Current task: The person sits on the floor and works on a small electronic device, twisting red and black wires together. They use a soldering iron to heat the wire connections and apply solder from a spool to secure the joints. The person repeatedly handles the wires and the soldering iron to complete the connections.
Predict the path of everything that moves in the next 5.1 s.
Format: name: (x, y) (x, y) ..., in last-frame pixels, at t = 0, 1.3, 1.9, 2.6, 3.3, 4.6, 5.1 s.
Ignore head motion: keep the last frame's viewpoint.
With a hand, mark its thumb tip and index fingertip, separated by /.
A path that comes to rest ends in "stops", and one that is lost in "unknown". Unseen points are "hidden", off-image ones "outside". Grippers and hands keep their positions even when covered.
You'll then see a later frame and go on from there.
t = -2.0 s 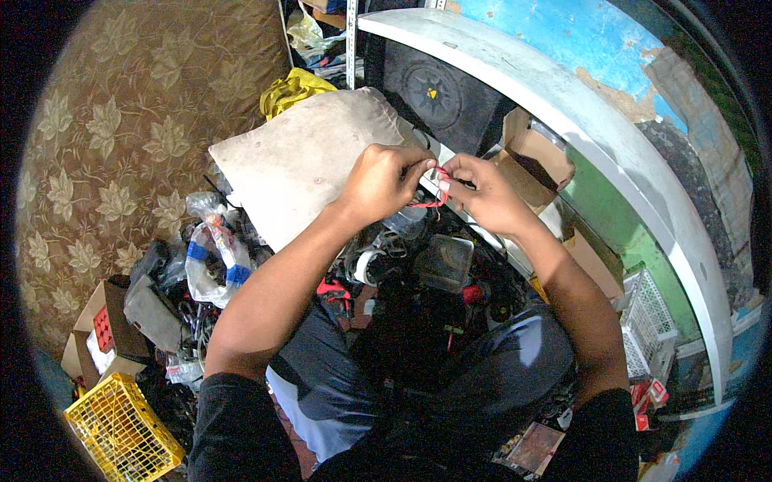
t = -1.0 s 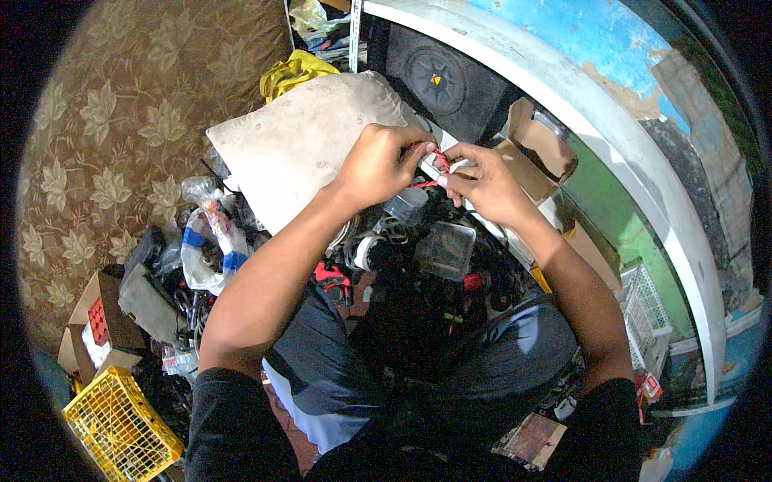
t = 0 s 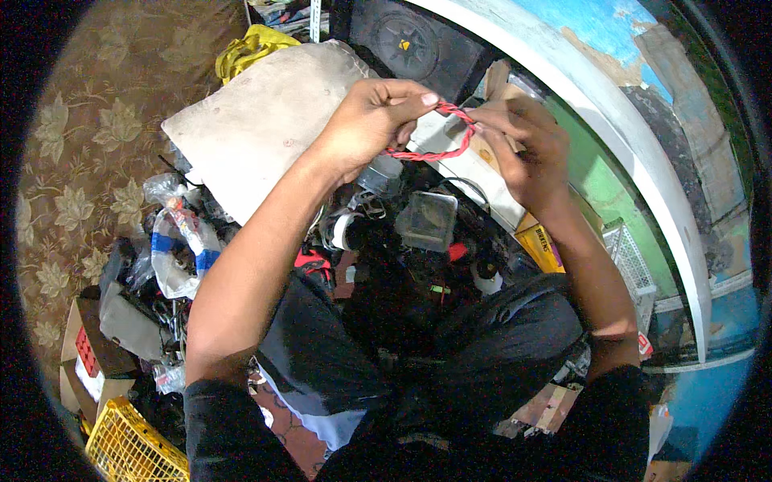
twisted red and black wire loop: (434, 133) (495, 136) (491, 149) (457, 182) (445, 171) (397, 223) (389, 231)
left hand: (435, 100)/(438, 111) (500, 112)/(499, 113) (497, 124)/(494, 126) (466, 164)/(463, 166) (455, 157)/(454, 152) (394, 203)/(395, 214) (377, 203)/(385, 215)
right hand: (483, 127)/(475, 118) (529, 130)/(507, 126) (516, 144)/(503, 153) (472, 190)/(472, 194) (467, 174)/(466, 176) (410, 223)/(409, 218) (406, 218)/(397, 225)

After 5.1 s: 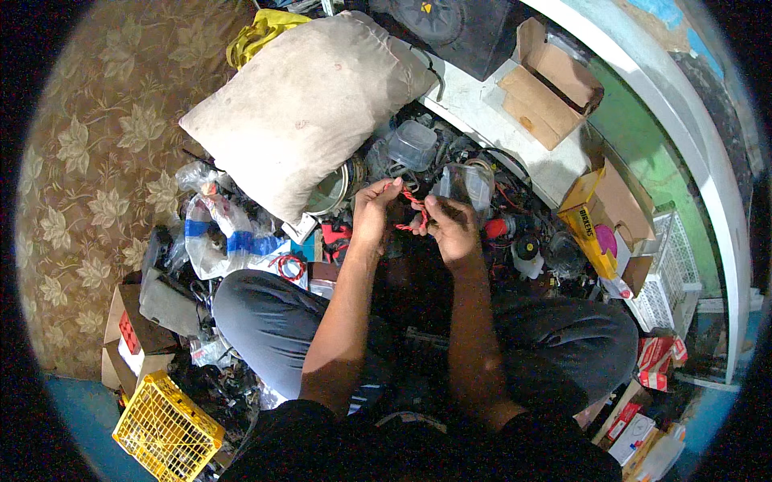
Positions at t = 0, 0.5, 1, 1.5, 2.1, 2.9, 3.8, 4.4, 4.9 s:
twisted red and black wire loop: (411, 211) (426, 207) (417, 204) (427, 212) (433, 213) (386, 213) (398, 208) (416, 192) (417, 192)
small white paint bucket: (333, 189) (333, 189) (333, 189) (333, 189) (333, 189) (333, 189) (333, 188) (358, 225) (353, 240)
left hand: (399, 181)/(407, 193) (409, 181)/(417, 194) (399, 176)/(410, 189) (410, 181)/(418, 197) (418, 180)/(426, 201) (345, 205)/(327, 207) (320, 198)/(327, 190) (327, 239)/(334, 237) (310, 241)/(319, 239)
right hand: (428, 197)/(420, 203) (444, 192)/(443, 196) (428, 200)/(428, 197) (438, 202)/(432, 209) (453, 201)/(446, 206) (401, 202)/(397, 210) (416, 196)/(412, 204) (438, 182)/(432, 189) (439, 184)/(430, 190)

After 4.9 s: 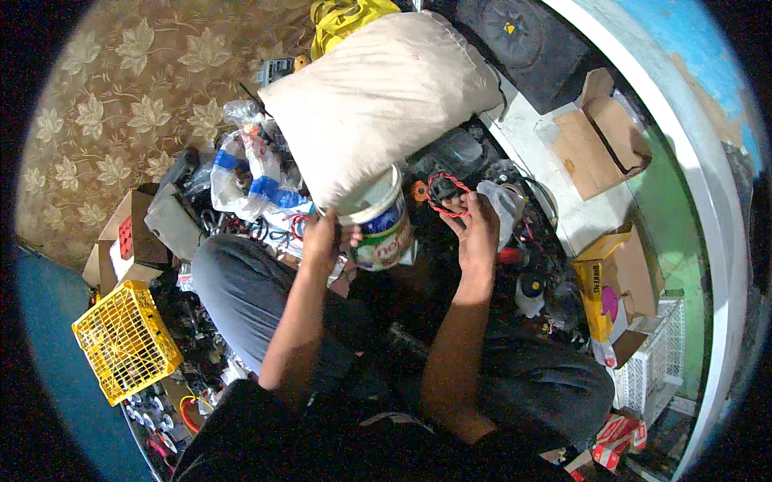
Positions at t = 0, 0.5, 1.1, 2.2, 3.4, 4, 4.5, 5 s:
twisted red and black wire loop: (449, 195) (397, 123) (400, 152) (462, 266) (450, 284) (435, 280) (421, 250) (418, 252)
small white paint bucket: (374, 219) (378, 219) (421, 235) (459, 264) (436, 283) (422, 283) (404, 251) (414, 256)
beige pillow: (375, 98) (357, 104) (370, 108) (384, 104) stops
left hand: (332, 208)/(341, 210) (347, 221)/(359, 228) (393, 249)/(394, 213) (428, 266)/(420, 239) (401, 269)/(404, 248) (409, 248)/(406, 245) (384, 217)/(380, 210) (480, 252)/(483, 234)
right hand: (472, 194)/(462, 197) (414, 115)/(404, 116) (418, 147)/(421, 147) (492, 267)/(499, 245) (466, 277)/(465, 263) (452, 290)/(459, 282) (433, 256)/(442, 250) (497, 266)/(500, 263)

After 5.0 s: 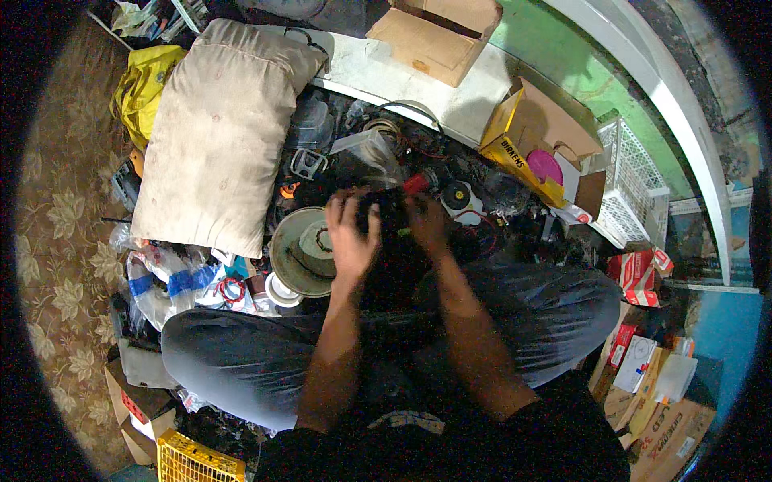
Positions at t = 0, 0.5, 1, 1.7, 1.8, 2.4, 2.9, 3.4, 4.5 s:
long thin red wire: (485, 229) hidden hidden hidden (476, 211) (530, 102) outside hidden outside
left hand: (373, 209)/(364, 191) (420, 214)/(417, 184) (422, 226)/(418, 195) (421, 224)/(413, 197) (421, 220)/(413, 194) (491, 118)/(491, 111) (447, 104)/(439, 122) outside (453, 183)/(455, 127)
right hand: (410, 201)/(412, 196) (461, 169)/(465, 168) (435, 197)/(447, 190) (438, 182)/(436, 186) (443, 179)/(442, 181) (532, 68)/(522, 91) unknown

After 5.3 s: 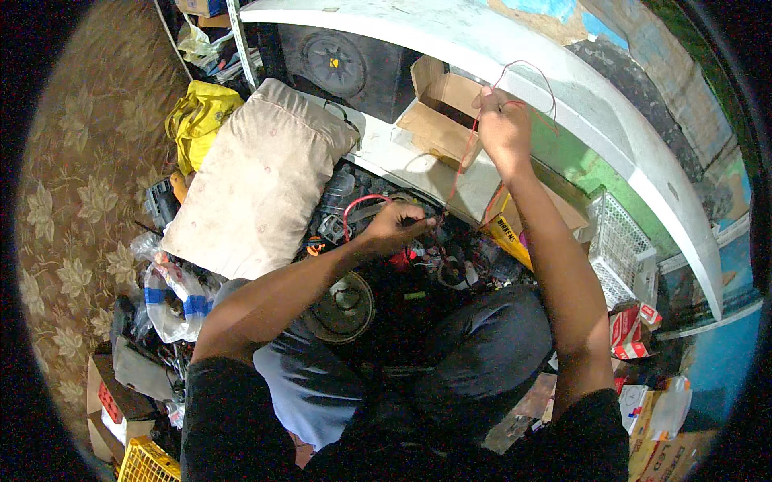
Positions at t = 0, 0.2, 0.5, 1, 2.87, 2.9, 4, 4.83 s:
long thin red wire: (485, 118) (482, 109) (488, 97) (483, 105) (455, 143) (453, 147) (438, 116) (440, 142)
blue-grey cylindrical motor device: hidden hidden (442, 206) (432, 217) (328, 139) (318, 139) (334, 169) (249, 163)
left hand: (431, 231)/(422, 233) (414, 235)/(416, 224) (426, 216)/(426, 193) (430, 224)/(438, 211) (316, 106)/(338, 130) (305, 103)/(329, 126) (350, 164)/(349, 147) (266, 146)/(246, 134)
right hand: (486, 87)/(483, 105) (486, 84)/(479, 104) (508, 55)/(489, 74) (512, 54)/(497, 66) (473, 141)/(474, 155) (474, 150)/(476, 162) (456, 109)/(457, 110) (448, 134)/(452, 133)

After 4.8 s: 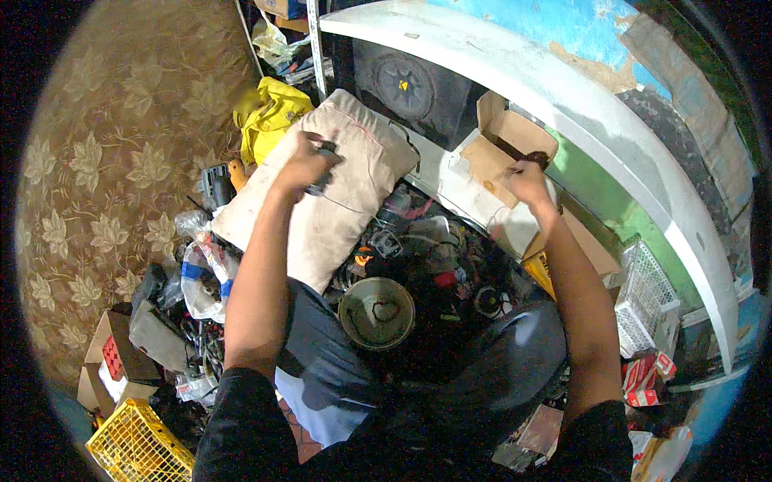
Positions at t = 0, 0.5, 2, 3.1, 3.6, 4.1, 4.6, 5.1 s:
long thin red wire: (497, 176) (421, 186) (533, 78) (559, 81) (463, 158) (484, 182) (459, 191) (460, 204)
blue-grey cylindrical motor device: (321, 166) (368, 152) (330, 133) (256, 163) (304, 167) (378, 213) (389, 243) hidden
left hand: (340, 153)/(320, 139) (385, 140)/(375, 111) (329, 102)/(340, 80) (239, 141)/(238, 136) (311, 156)/(293, 140) (379, 228)/(378, 201) (388, 253)/(395, 230) (403, 260)/(407, 233)
right hand: (504, 169)/(506, 169) (408, 164)/(384, 166) unknown

